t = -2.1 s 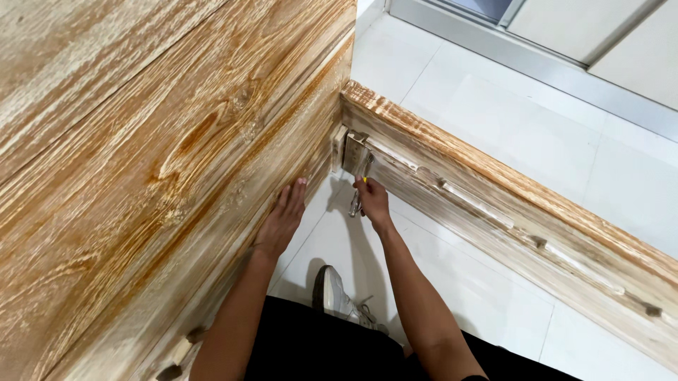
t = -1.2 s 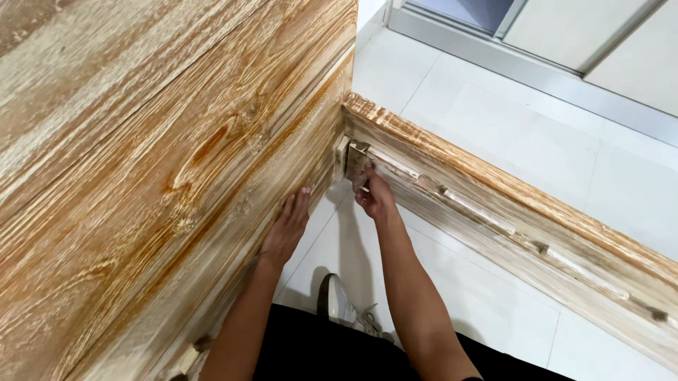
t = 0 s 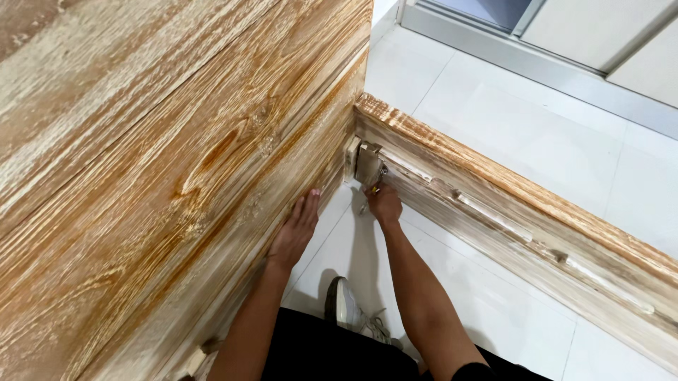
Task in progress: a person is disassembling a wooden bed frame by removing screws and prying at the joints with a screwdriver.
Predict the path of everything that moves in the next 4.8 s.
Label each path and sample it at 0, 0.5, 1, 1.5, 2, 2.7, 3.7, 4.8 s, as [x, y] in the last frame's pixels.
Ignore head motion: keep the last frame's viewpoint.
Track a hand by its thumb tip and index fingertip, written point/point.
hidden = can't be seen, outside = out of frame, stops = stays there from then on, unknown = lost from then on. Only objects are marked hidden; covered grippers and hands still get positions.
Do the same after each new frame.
screwdriver with clear and yellow handle: [374, 190] [375, 210] [373, 193] [375, 191] [375, 182] [370, 194] [375, 194] hidden
right hand: [369, 191]/[372, 192] [368, 208]/[369, 207] [365, 189]/[362, 195] [367, 187]/[363, 193] [374, 167]/[369, 171] [359, 192]/[361, 195] [368, 205]/[373, 199] [369, 265]/[361, 254]

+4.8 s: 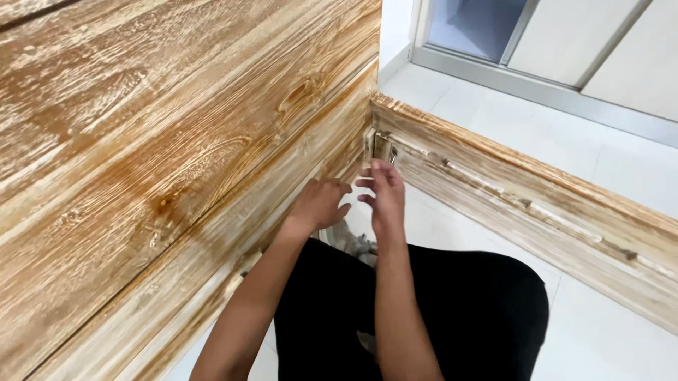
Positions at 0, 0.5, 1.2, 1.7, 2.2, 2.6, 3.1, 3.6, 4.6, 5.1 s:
screwdriver with clear and yellow handle: hidden [389, 171] [389, 171] [389, 171] [389, 171] [390, 177] [393, 187] [388, 148] [393, 147] [393, 149]
left hand: [349, 204]/[348, 191] [390, 172]/[389, 164] [421, 131]/[413, 113] [425, 130]/[417, 111] [385, 183]/[378, 177] [388, 191]/[382, 190] [388, 195]/[381, 197] [382, 159]/[382, 157] [387, 162]/[389, 156] [389, 162]/[390, 155]
right hand: [373, 164]/[369, 164] [499, 105]/[496, 105] [429, 137]/[434, 123] [431, 138]/[435, 122] [447, 167]/[447, 137] [446, 194]/[450, 176] [447, 211]/[447, 200] [447, 207]/[448, 202] [445, 148]/[454, 133] [457, 152]/[466, 138]

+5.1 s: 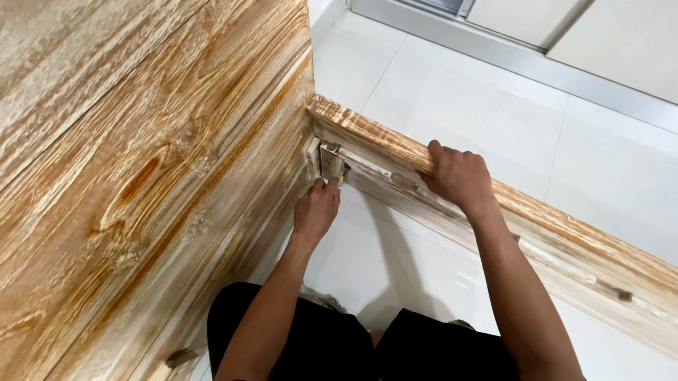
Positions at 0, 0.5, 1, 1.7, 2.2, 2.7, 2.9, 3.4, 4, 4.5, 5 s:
screwdriver with clear and yellow handle: [340, 181] [335, 192] [339, 189] [328, 196] [336, 183] [339, 182] [341, 182] [336, 192] [342, 189] [341, 189] [330, 208]
left hand: [336, 192]/[337, 181] [329, 204]/[324, 196] [340, 197]/[332, 194] [323, 203]/[315, 201] [330, 193]/[327, 184] [333, 194]/[329, 181] [333, 193]/[330, 182] [330, 203]/[321, 207] [338, 201]/[329, 205] [334, 200]/[327, 204] [322, 224]/[316, 224]
right hand: [426, 180]/[438, 160] [425, 178]/[438, 161] [423, 179]/[438, 159] [424, 180]/[440, 161] [425, 181]/[440, 162] [426, 181]/[442, 162] [425, 181]/[442, 162] [425, 182]/[440, 162] [400, 201]/[397, 181] [389, 319]/[385, 299] [376, 331]/[374, 314]

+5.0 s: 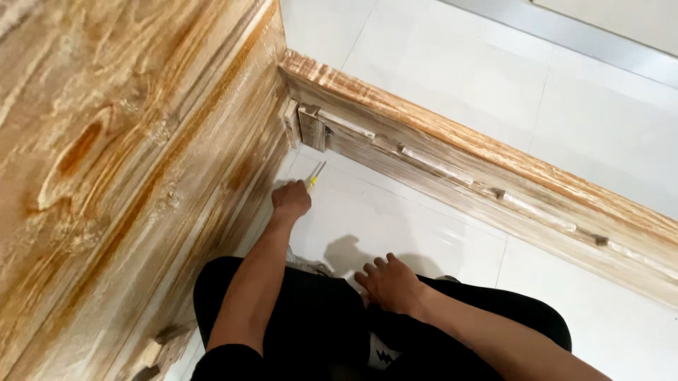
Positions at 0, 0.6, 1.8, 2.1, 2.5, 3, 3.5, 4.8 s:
screwdriver with clear and yellow handle: [311, 181] [319, 156] [327, 148] stops
left hand: [305, 198]/[300, 199] [314, 168]/[307, 165] [324, 160]/[315, 159] [320, 163]/[314, 161] [317, 166]/[311, 160] [326, 165]/[314, 158] [324, 164]/[314, 156] [318, 160]/[318, 157]
right hand: [365, 299]/[362, 284] [373, 291]/[377, 280] [363, 329]/[379, 333] [359, 314]/[371, 317] [399, 188]/[385, 171] [408, 179]/[400, 168] [403, 196]/[393, 184] [388, 289]/[382, 260]

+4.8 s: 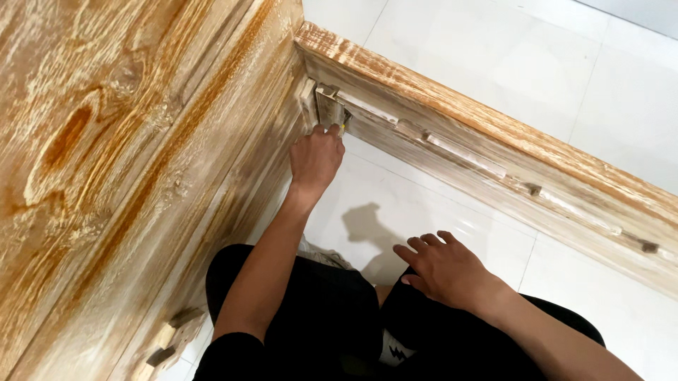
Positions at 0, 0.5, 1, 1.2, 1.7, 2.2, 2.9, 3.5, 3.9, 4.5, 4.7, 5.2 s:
screwdriver with clear and yellow handle: [341, 128] [333, 151] [328, 140] [329, 129] [333, 123] [336, 123] [338, 129] [337, 143] [338, 145] [340, 144] [339, 146] [329, 132]
left hand: [333, 140]/[332, 136] [331, 156]/[329, 157] [319, 143]/[310, 146] [321, 137]/[312, 136] [318, 133]/[322, 117] [318, 137]/[326, 123] [330, 138]/[328, 134] [335, 156]/[326, 155] [340, 162]/[328, 157] [344, 173]/[341, 160] [343, 176]/[337, 169] [325, 139]/[322, 132]

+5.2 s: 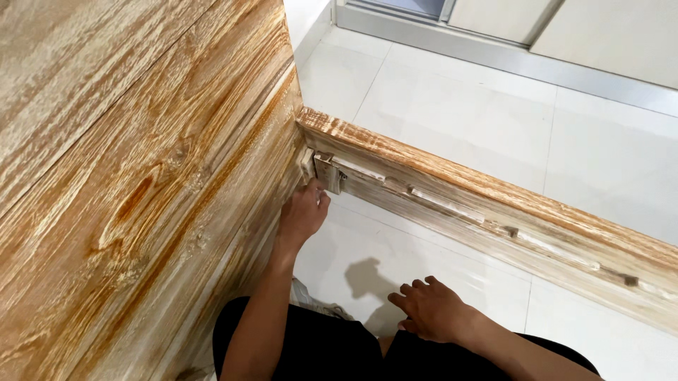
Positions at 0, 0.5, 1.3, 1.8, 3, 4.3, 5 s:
screwdriver with clear and yellow handle: [326, 190] [330, 185] [333, 187] [335, 190] [338, 201] [328, 190] [333, 187]
left hand: [322, 197]/[320, 191] [329, 186]/[333, 185] [332, 186]/[336, 187] [333, 196]/[332, 193] [334, 214]/[330, 212] [322, 194]/[316, 193] [330, 191]/[323, 191]

